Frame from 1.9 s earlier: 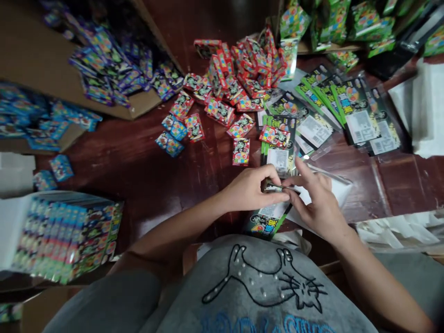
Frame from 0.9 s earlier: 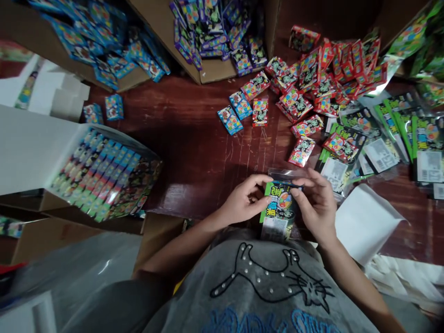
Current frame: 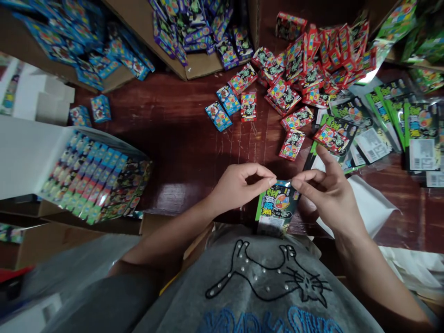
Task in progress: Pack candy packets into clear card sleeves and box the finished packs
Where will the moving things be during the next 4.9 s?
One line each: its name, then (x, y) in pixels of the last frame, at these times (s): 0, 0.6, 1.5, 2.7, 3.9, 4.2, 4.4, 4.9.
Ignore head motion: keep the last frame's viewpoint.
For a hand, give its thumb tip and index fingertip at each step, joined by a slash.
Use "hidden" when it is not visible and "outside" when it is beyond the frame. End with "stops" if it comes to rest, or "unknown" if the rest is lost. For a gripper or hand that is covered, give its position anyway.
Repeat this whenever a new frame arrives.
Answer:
clear sleeve with green and black card: (277, 207) (277, 209) (184, 181) stops
clear sleeve with green and black card: (330, 148) (330, 148) (312, 168) (237, 168) (229, 168) stops
blue candy packet: (219, 117) (219, 117) (219, 117) (219, 117) (218, 128) (273, 199) stops
purple candy packet: hidden hidden hidden hidden (247, 75) (290, 188) (305, 196) (305, 196)
red candy packet: (332, 139) (332, 139) (332, 139) (332, 139) (332, 139) (332, 139) (332, 139) (332, 173)
left hand: (246, 179)/(246, 179) (246, 186)/(248, 187) (258, 174)/(254, 175) (204, 168)/(207, 166) (196, 146)/(185, 109) (245, 203)/(249, 173) (249, 188)/(257, 158) (273, 172)/(305, 146)
right hand: (265, 179)/(286, 143) (254, 186)/(257, 178) (265, 192)/(261, 190) (210, 168)/(220, 168) (220, 97)/(213, 65) (257, 191)/(261, 165) (290, 178)/(290, 145) (291, 165)/(292, 167)

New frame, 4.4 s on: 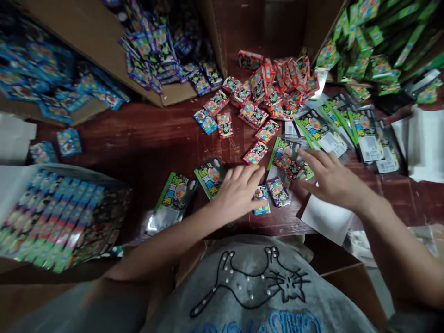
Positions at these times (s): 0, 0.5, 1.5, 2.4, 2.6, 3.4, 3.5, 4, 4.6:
clear sleeve with green and black card: (213, 180) (213, 180) (225, 189) (225, 223) (221, 227) (226, 221) (225, 219) (230, 213) (236, 208)
purple candy packet: (279, 192) (279, 192) (279, 192) (268, 189) (263, 193) (272, 196) (267, 195) (269, 201) (261, 203)
green candy packet: hidden hidden (312, 155) (299, 164) stops
left hand: (234, 195)/(236, 166) (252, 177)/(272, 151) (194, 212)/(221, 186) (206, 239)/(201, 205) (205, 243)/(193, 211) (205, 235)/(200, 207) (206, 234)/(200, 205) (211, 230)/(207, 200) (216, 223)/(213, 194)
right hand: (267, 180)/(261, 151) (266, 168)/(268, 169) (284, 164)/(278, 142) (242, 184)/(253, 177) (243, 185)/(248, 178) (242, 210)/(229, 181) (240, 211)/(223, 186) (249, 223)/(228, 194) (238, 227)/(224, 192)

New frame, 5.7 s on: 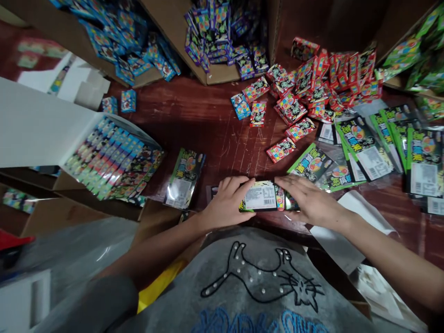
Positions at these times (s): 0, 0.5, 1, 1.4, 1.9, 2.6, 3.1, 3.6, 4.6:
clear sleeve with green and black card: (248, 196) (245, 193) (241, 190) (240, 194) (272, 196) (287, 219) (301, 224) (313, 228) (307, 236)
green candy packet: (292, 199) (274, 187) (277, 182) (274, 191) (293, 171) hidden hidden hidden hidden
white sticker sheet: (357, 227) (357, 227) (357, 227) (357, 227) (357, 227) (357, 227) (357, 227) (357, 227) (362, 254)
left hand: (221, 204)/(227, 176) (221, 202)/(224, 174) (214, 199)/(218, 172) (214, 203)/(219, 175) (239, 190)/(232, 156) (254, 178)/(256, 176) (276, 181)/(274, 181) (286, 191)/(284, 187) (324, 198)/(324, 200)
right hand: (254, 202)/(245, 173) (246, 205)/(242, 165) (260, 177)/(264, 149) (246, 203)/(233, 180) (261, 189)/(260, 156) (278, 195)/(281, 184) (293, 192)/(291, 191) (330, 205)/(320, 195) (356, 230)/(353, 226)

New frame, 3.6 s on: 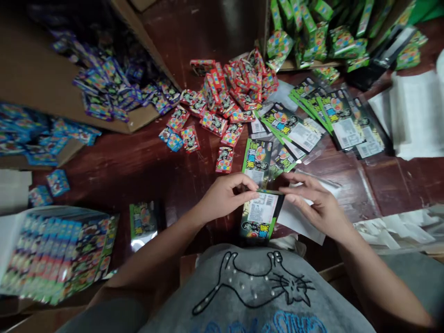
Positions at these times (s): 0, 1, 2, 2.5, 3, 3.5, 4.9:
clear sleeve with green and black card: (260, 216) (266, 220) (265, 209) (254, 204) (249, 214) (247, 221) (223, 212)
white sticker sheet: (305, 215) (316, 212) (286, 194) stops
left hand: (229, 191)/(227, 188) (274, 176)/(275, 178) (237, 176)/(241, 172) (227, 176)/(230, 178) (220, 194)/(222, 191) (217, 192)/(219, 191) (190, 217)/(179, 189)
right hand: (265, 188)/(258, 181) (305, 193)/(304, 190) (263, 171)/(257, 138) (242, 174)/(254, 137) (244, 198)/(267, 166) (220, 192)/(214, 160) (204, 206)/(198, 168)

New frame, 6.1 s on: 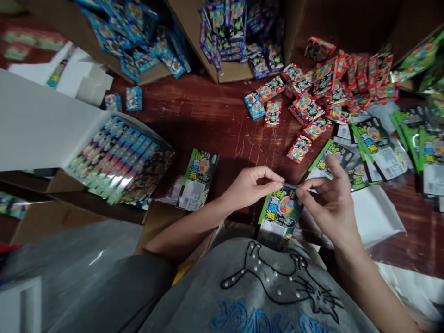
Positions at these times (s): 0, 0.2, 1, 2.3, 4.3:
clear sleeve with green and black card: (280, 216) (283, 216) (281, 225) (198, 173) (198, 173)
clear sleeve with green and black card: (328, 164) (328, 164) (328, 164) (326, 181) (258, 165)
left hand: (256, 182)/(255, 180) (257, 179)/(255, 180) (254, 196)/(254, 191) (305, 166)/(302, 161) (221, 140)/(210, 109)
right hand: (270, 189)/(297, 153) (272, 182)/(292, 152) (261, 194)/(263, 183) (290, 162)/(306, 146) (238, 154)/(247, 153)

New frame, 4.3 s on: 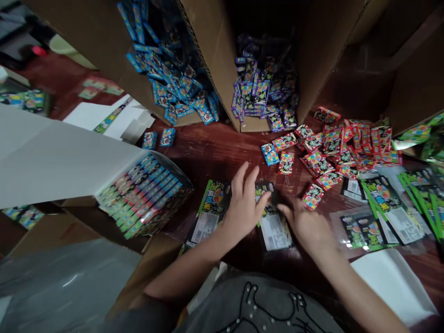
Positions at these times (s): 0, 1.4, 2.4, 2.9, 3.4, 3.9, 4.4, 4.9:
clear sleeve with green and black card: (271, 217) (269, 214) (269, 214) (269, 214) (269, 214) (269, 214) (268, 215) (270, 235)
blue candy packet: (269, 154) (297, 240) (306, 250) (306, 250) (306, 250) (306, 250) (306, 250) (298, 246)
purple candy packet: hidden (312, 251) (325, 253) (325, 253) (325, 253) (325, 253) (326, 246) (313, 250)
red candy packet: (312, 196) (312, 196) (314, 214) (358, 253) (348, 247) stops
green candy packet: hidden hidden hidden hidden (388, 269) (372, 255) stops
left hand: (237, 190)/(231, 165) (261, 237)/(268, 213) (287, 212)/(298, 187) (321, 251)/(342, 220) (286, 261)/(302, 223) (264, 257)/(278, 216) (231, 246)/(256, 214) (238, 241)/(263, 225)
right hand: (251, 201)/(259, 199) (280, 252)/(284, 216) (383, 150)/(433, 141) unknown

